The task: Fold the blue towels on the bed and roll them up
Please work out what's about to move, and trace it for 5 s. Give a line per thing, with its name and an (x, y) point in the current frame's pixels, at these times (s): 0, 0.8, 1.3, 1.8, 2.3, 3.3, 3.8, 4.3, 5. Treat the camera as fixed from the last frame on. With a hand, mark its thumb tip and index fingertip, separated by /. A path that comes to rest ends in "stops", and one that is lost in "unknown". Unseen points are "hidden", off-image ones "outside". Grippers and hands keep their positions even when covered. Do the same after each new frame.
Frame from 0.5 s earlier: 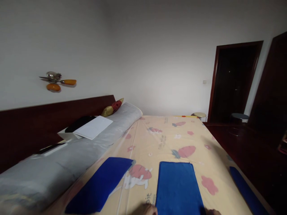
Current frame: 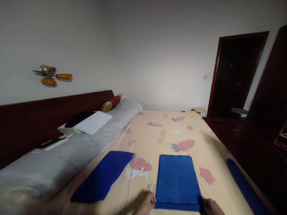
left hand: (152, 207)/(156, 203) (159, 204)/(160, 205) (161, 211)/(167, 207) outside/(174, 206) outside/(171, 203) (155, 206)/(162, 204) (154, 210)/(159, 208) (153, 212)/(156, 208) (167, 214)/(172, 207)
right hand: (205, 208)/(202, 210) (207, 208)/(204, 204) (204, 210)/(199, 208) (195, 213)/(189, 204) outside/(188, 211) (203, 209)/(200, 211) outside/(203, 212) outside/(205, 212) (200, 212)/(196, 212)

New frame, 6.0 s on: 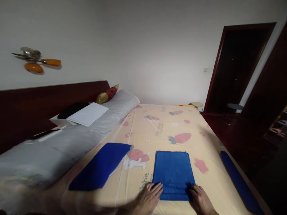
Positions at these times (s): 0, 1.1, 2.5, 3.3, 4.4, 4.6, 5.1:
left hand: (158, 200)/(166, 190) (162, 205)/(168, 195) (153, 200)/(153, 196) (157, 198)/(161, 184) (156, 194)/(161, 186) (159, 204)/(164, 194) (151, 199)/(158, 193)
right hand: (192, 198)/(187, 193) (188, 204)/(184, 198) (200, 200)/(194, 197) (190, 202)/(187, 186) (191, 200)/(187, 192) (192, 202)/(189, 201) (196, 199)/(191, 194)

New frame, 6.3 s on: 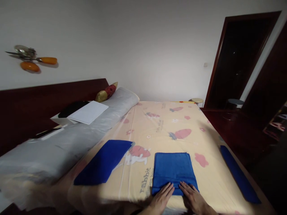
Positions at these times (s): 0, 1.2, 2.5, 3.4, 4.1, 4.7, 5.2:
left hand: (164, 198)/(175, 188) (157, 187)/(160, 177) (153, 192)/(159, 188) (150, 191)/(155, 188) (151, 192)/(157, 188) (166, 197)/(170, 183) (171, 202)/(176, 185)
right hand: (185, 198)/(179, 186) (190, 186)/(188, 177) (199, 195)/(192, 188) (199, 194)/(201, 195) (198, 192)/(194, 188) (187, 197)/(183, 182) (182, 201)/(177, 187)

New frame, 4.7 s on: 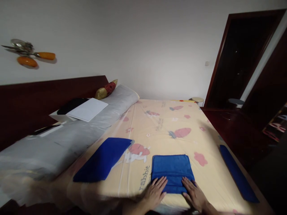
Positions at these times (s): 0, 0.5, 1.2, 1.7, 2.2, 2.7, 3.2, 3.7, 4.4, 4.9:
left hand: (164, 195)/(169, 181) (170, 200)/(175, 183) (163, 187)/(167, 177) (157, 184)/(160, 173) (158, 196)/(163, 185) (158, 196)/(164, 184) (155, 189)/(159, 185) (153, 191)/(159, 186) (165, 195)/(170, 181) (159, 181)/(161, 176)
right hand: (185, 195)/(182, 181) (181, 199)/(176, 185) (188, 187)/(184, 177) (187, 186)/(186, 175) (188, 189)/(186, 188) (191, 197)/(184, 189) (192, 186)/(190, 182) (197, 193)/(192, 188) (185, 193)/(181, 180) (187, 186)/(184, 177)

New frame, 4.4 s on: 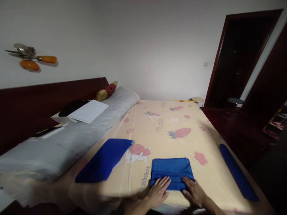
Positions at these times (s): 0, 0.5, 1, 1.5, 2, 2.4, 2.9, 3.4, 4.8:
left hand: (166, 194)/(171, 180) (160, 181)/(162, 176) (159, 182)/(161, 172) (170, 188)/(172, 179) (157, 174)/(159, 172) (170, 180)/(172, 171) (160, 184)/(163, 177) (156, 188)/(162, 176) (159, 182)/(161, 172)
right hand: (185, 192)/(182, 180) (188, 185)/(185, 176) (189, 184)/(188, 175) (183, 190)/(179, 181) (188, 178)/(187, 172) (178, 179)/(176, 173) (188, 186)/(185, 179) (191, 189)/(185, 182) (188, 180)/(187, 173)

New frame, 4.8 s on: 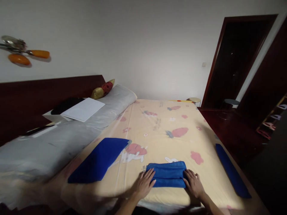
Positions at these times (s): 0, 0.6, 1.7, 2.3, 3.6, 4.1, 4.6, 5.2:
blue towel: (167, 175) (167, 175) (167, 176) (167, 176) (169, 176) (167, 171) (167, 172) (171, 164)
left hand: (155, 182)/(157, 172) (154, 190)/(160, 179) (159, 185)/(160, 172) (150, 189)/(157, 176) (152, 177)/(157, 172) (161, 184)/(167, 168) (154, 178)/(156, 165) (161, 177)/(161, 169)
right hand: (184, 179)/(183, 172) (184, 189)/(178, 181) (180, 181)/(180, 172) (184, 188)/(179, 177) (189, 179)/(182, 171) (176, 181)/(172, 170) (182, 177)/(180, 166) (182, 162)/(179, 156)

